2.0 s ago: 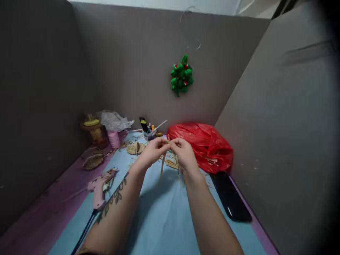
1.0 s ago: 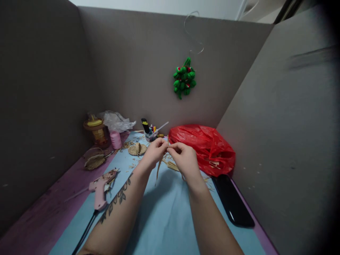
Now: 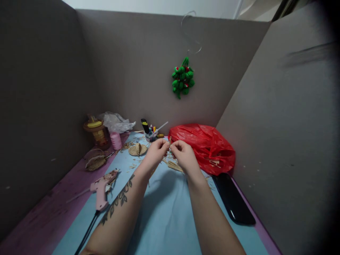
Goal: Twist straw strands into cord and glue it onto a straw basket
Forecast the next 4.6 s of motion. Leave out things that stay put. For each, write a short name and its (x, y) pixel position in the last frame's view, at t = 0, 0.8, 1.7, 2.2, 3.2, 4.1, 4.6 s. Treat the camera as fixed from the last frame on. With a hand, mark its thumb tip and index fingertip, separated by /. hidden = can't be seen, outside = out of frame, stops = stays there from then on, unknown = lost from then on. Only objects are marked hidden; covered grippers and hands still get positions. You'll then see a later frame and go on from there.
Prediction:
straw strand cord: (170, 145) (172, 145) (177, 147) (172, 146) (165, 148) (169, 146) (170, 147)
left hand: (169, 144)/(168, 149) (171, 148)/(174, 148) (171, 146)/(174, 144) (171, 147)/(169, 152) (166, 146)/(164, 148) (167, 145)/(166, 150) (169, 148)/(170, 150)
right hand: (171, 146)/(172, 149) (175, 144)/(173, 146) (177, 144)/(178, 145) (173, 146)/(173, 147) (169, 151)/(166, 153) (169, 146)/(170, 151) (173, 146)/(172, 149)

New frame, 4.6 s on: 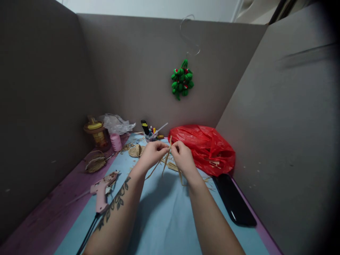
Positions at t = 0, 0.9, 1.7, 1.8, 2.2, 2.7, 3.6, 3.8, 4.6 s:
straw strand cord: (170, 148) (170, 149) (169, 149) (170, 148) (169, 148) (169, 147) (162, 147) (168, 145) (172, 147)
left hand: (169, 150)/(170, 151) (171, 149)/(169, 147) (170, 150)/(166, 155) (170, 150)/(168, 155) (171, 147)/(168, 151) (169, 145)/(167, 150) (165, 143)/(163, 148) (169, 144)/(167, 149) (170, 148)/(170, 147)
right hand: (173, 147)/(172, 150) (170, 147)/(171, 151) (170, 148)/(170, 151) (170, 148)/(171, 151) (168, 149)/(171, 148) (169, 148)/(171, 148) (166, 150)/(165, 149) (169, 147)/(169, 147) (173, 147)/(174, 150)

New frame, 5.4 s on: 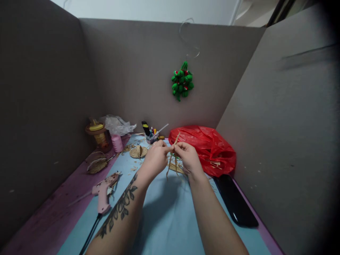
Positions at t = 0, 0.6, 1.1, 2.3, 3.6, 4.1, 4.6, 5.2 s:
straw strand cord: (174, 147) (172, 148) (172, 148) (169, 145) (179, 143) (173, 146) (172, 146) (168, 146)
left hand: (167, 152)/(176, 151) (169, 149)/(171, 148) (171, 151)/(169, 155) (170, 145)/(167, 149) (174, 156)/(180, 150) (172, 150)/(174, 152) (172, 147)/(170, 151) (169, 145)/(166, 149)
right hand: (173, 147)/(174, 150) (171, 152)/(173, 152) (172, 153)/(174, 151) (170, 149)/(169, 148) (178, 146)/(182, 148) (172, 149)/(174, 150) (173, 149)/(173, 151) (169, 152)/(167, 154)

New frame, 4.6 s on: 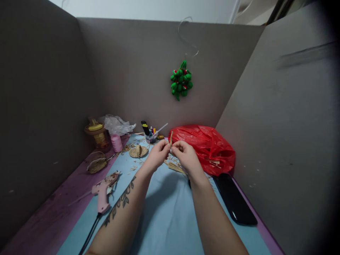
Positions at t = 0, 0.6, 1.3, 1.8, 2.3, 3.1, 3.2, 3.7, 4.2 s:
straw strand cord: (171, 145) (167, 145) (179, 151) (171, 143) (174, 145) (176, 144) (177, 144) (172, 144) (170, 144)
left hand: (171, 146)/(170, 150) (169, 144)/(166, 148) (177, 152)/(178, 158) (171, 143)/(170, 148) (170, 145)/(169, 147) (174, 151)/(177, 153) (175, 154)/(179, 153) (171, 147)/(172, 148) (170, 147)/(167, 152)
right hand: (173, 148)/(172, 150) (168, 151)/(166, 153) (184, 140)/(185, 146) (171, 147)/(171, 144) (174, 145)/(176, 149) (176, 144)/(177, 147) (178, 143)/(178, 147) (171, 146)/(172, 149) (170, 146)/(171, 146)

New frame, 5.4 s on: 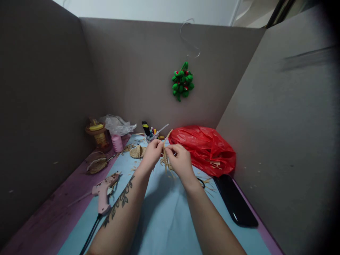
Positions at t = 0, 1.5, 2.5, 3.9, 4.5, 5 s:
straw strand cord: (164, 143) (176, 143) (165, 145) (170, 144) (169, 141) (166, 141)
left hand: (165, 143)/(163, 147) (171, 149)/(170, 145) (168, 142)/(167, 145) (172, 151)/(169, 155) (171, 143)/(168, 149) (168, 145)/(163, 149)
right hand: (167, 149)/(164, 150) (176, 142)/(175, 148) (166, 149)/(168, 154) (171, 147)/(171, 150) (173, 146)/(173, 146) (167, 152)/(164, 154)

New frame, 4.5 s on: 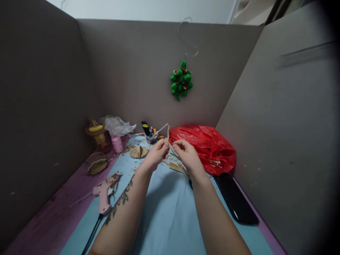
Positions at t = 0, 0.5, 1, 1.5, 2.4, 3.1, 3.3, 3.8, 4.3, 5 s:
straw strand cord: (168, 140) (166, 141) (172, 140) (178, 143) (172, 139) (172, 141) (173, 141) (176, 140) (177, 139) (168, 138)
left hand: (170, 143)/(167, 149) (168, 145)/(163, 149) (169, 143)/(167, 149) (174, 146)/(173, 152) (170, 142)/(168, 148) (172, 145)/(170, 150) (172, 145)/(170, 147) (173, 148)/(172, 148) (172, 147)/(175, 146) (171, 145)/(170, 149)
right hand: (173, 145)/(173, 145) (167, 152)/(163, 154) (175, 142)/(175, 142) (183, 139)/(182, 143) (171, 146)/(173, 149) (172, 145)/(174, 148) (172, 145)/(174, 149) (175, 143)/(176, 148) (175, 144)/(177, 147) (174, 144)/(175, 143)

